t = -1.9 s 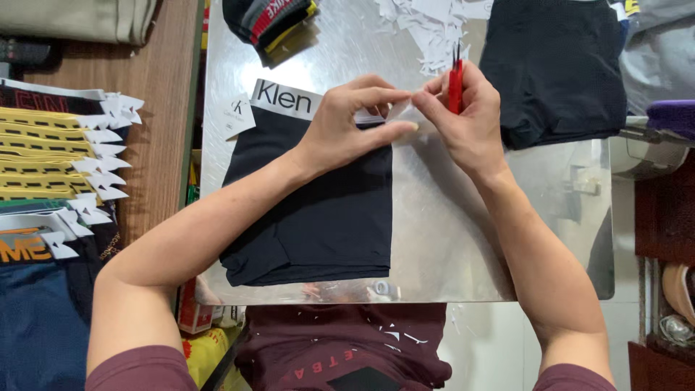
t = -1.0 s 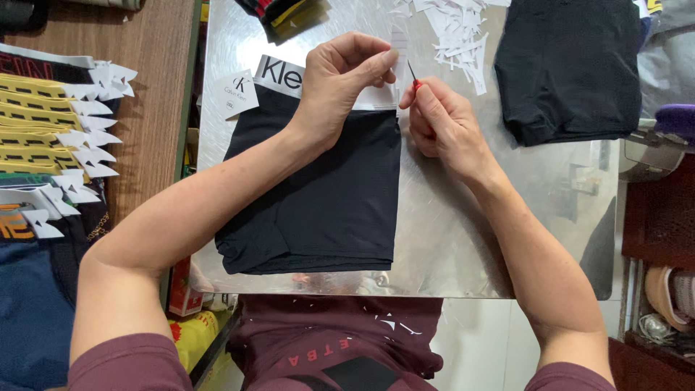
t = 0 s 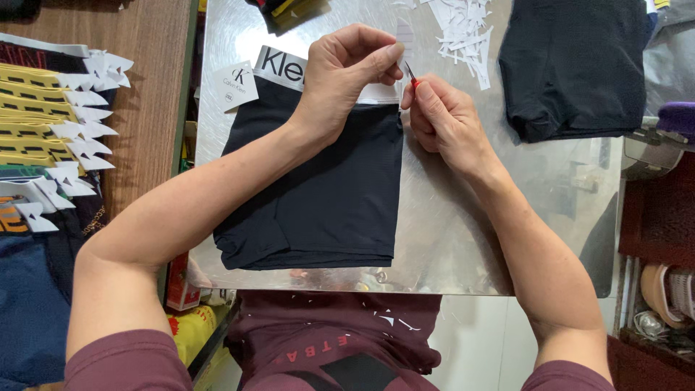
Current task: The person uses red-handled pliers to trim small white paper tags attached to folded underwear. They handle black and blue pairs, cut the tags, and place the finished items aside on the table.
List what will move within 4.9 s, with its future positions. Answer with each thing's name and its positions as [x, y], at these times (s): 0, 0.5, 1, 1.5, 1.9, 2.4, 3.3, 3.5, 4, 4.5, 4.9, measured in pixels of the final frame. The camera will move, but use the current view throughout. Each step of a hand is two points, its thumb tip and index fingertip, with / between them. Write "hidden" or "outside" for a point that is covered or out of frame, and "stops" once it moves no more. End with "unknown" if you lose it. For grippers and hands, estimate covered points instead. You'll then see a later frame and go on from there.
red-handled thread snips: [415, 83] [430, 69] [459, 86] [441, 81] [442, 36] [445, 31] [441, 76] [434, 93] [408, 94] [403, 97] [407, 102]
small notched white paper tag: [405, 43] [420, 27] [435, 40] [418, 37] outside outside [411, 43] [410, 65] [383, 69] [381, 75] [392, 86]
left hand: [396, 51]/[400, 50] [407, 33]/[411, 34] [425, 31]/[428, 36] [411, 37]/[414, 41] outside outside [402, 38]/[403, 44] [402, 61]/[403, 65] [377, 70]/[378, 72] [369, 69]/[373, 70] [382, 83]/[385, 83]
right hand: [431, 85]/[409, 108] [442, 71]/[425, 98] [463, 63]/[444, 95] [444, 67]/[427, 101] [449, 22]/[434, 58] [456, 10]/[429, 40] [449, 61]/[430, 90] [439, 78]/[425, 108] [408, 87]/[398, 114] [408, 82]/[391, 105] [415, 92]/[398, 114]

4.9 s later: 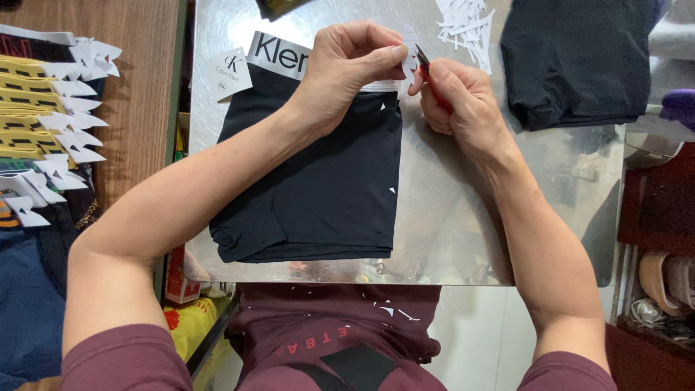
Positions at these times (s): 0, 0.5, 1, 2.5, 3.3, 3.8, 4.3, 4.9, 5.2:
red-handled thread snips: [429, 76] [421, 83] [424, 113] [421, 144] [420, 178] [412, 218] [420, 223] [416, 231] [416, 231]
small notched white paper tag: [410, 54] [404, 67] [394, 93] [395, 152] [384, 170] [393, 188] [394, 204] [400, 227] [400, 226]
left hand: [397, 50]/[402, 50] [392, 60]/[396, 61] [388, 80]/[386, 84] [391, 150]/[391, 150] [377, 161]/[383, 161] [386, 182]/[392, 184] [390, 198]/[395, 200] [401, 229]/[399, 228] [399, 228]/[396, 226]
right hand: [441, 62]/[417, 92] [434, 73]/[412, 101] [430, 92]/[414, 120] [402, 148]/[402, 151] [408, 185]/[404, 185] [403, 227]/[400, 224] [410, 231]/[409, 232] [399, 228]/[402, 223] [402, 222]/[401, 220]

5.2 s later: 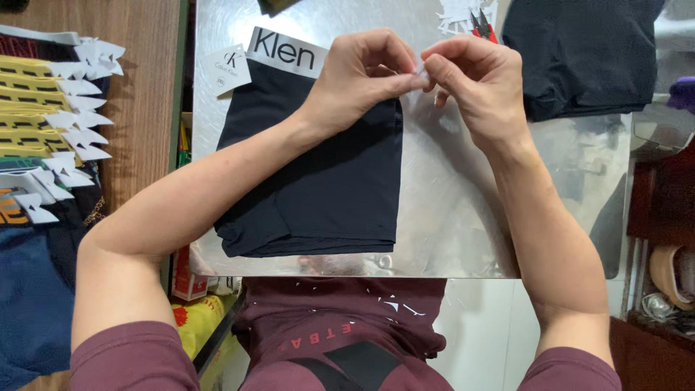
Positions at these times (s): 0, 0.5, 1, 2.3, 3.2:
small notched white paper tag: [421, 74] [384, 74] [411, 73] [393, 97] [377, 126]
black boxer briefs with printed CK hang tag: [313, 156] [313, 156] [313, 156] [313, 156] [303, 176]
left hand: [418, 77]/[411, 73] [371, 61]/[370, 52] [401, 75]/[399, 54] [385, 92]/[388, 83] [363, 130]/[360, 116]
right hand: [429, 57]/[425, 54] [400, 72]/[399, 67] [429, 67]/[426, 66] [398, 92]/[395, 94] [360, 136]/[366, 125]

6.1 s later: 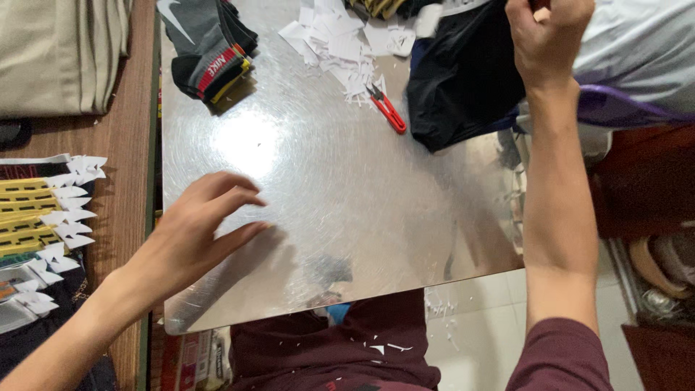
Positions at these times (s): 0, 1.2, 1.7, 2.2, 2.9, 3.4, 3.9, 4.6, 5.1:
black boxer briefs with blank white hang tag: hidden [428, 164] [426, 203] [312, 228] [312, 170] stops
white lined paper slip: hidden hidden hidden hidden hidden [370, 11] [409, 5] [396, 88] [374, 123]
left hand: [265, 229]/[259, 204] [371, 191]/[350, 183] [353, 219]/[340, 208] [266, 158]/[267, 135] [335, 185]/[331, 134] [340, 182]/[336, 132] [298, 149]/[275, 128] [253, 186]/[227, 175] [365, 111]/[364, 117]

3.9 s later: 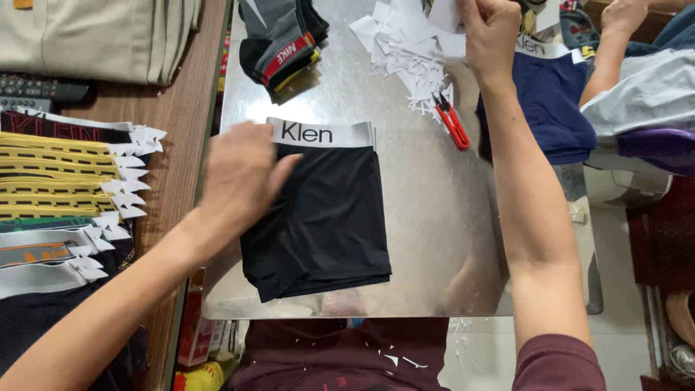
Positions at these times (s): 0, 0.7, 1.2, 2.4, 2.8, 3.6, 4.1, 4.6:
white lined paper slip: [445, 13] [417, 110] [386, 148] [381, 181] [386, 196] [380, 209] [375, 187] [368, 187]
left hand: [300, 167]/[276, 142] [247, 202]/[220, 188] [376, 136]/[376, 141] [367, 179]/[372, 165] [377, 194]/[378, 190] [374, 207]/[378, 204] [361, 186]/[365, 188] [363, 181]/[366, 180]
right hand: outside/[463, 19] [422, 96]/[419, 115] [393, 146]/[387, 140] [395, 177]/[392, 168] [405, 192]/[403, 186] [390, 204]/[389, 198] [390, 181]/[386, 179] [377, 181]/[373, 175]

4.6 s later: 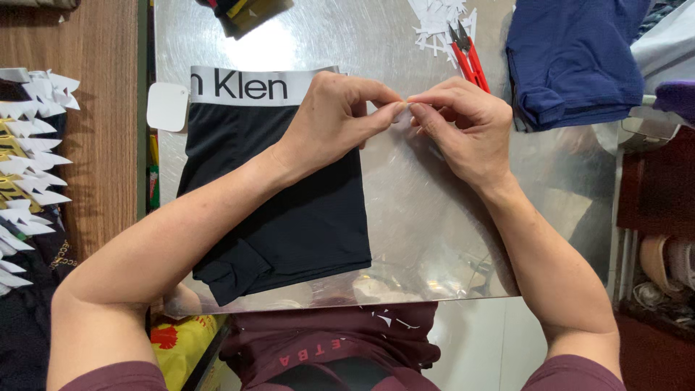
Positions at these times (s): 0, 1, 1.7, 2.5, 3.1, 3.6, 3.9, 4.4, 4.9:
red-handled thread snips: [468, 58] [468, 58] [468, 58] [505, 17] [463, 83] [465, 97] [469, 96] [476, 93] [478, 95]
white lined paper slip: [404, 114] [419, 81] [411, 112] [415, 45] [432, 30] [451, 33] [455, 37] [461, 36] [463, 37]
left hand: [400, 107]/[402, 106] [406, 81]/[412, 87] [410, 94]/[418, 85] [404, 61]/[405, 52] [423, 45]/[424, 48] [440, 49]/[441, 54] [445, 52]/[446, 58] [446, 51]/[452, 55] [449, 52]/[455, 54]
right hand: [415, 108]/[411, 98] [427, 99]/[432, 80] [428, 103]/[433, 76] [511, 41]/[512, 39] [461, 92]/[439, 92] [457, 108]/[440, 105] [460, 107]/[442, 106] [467, 103]/[448, 107] [469, 105]/[450, 106]

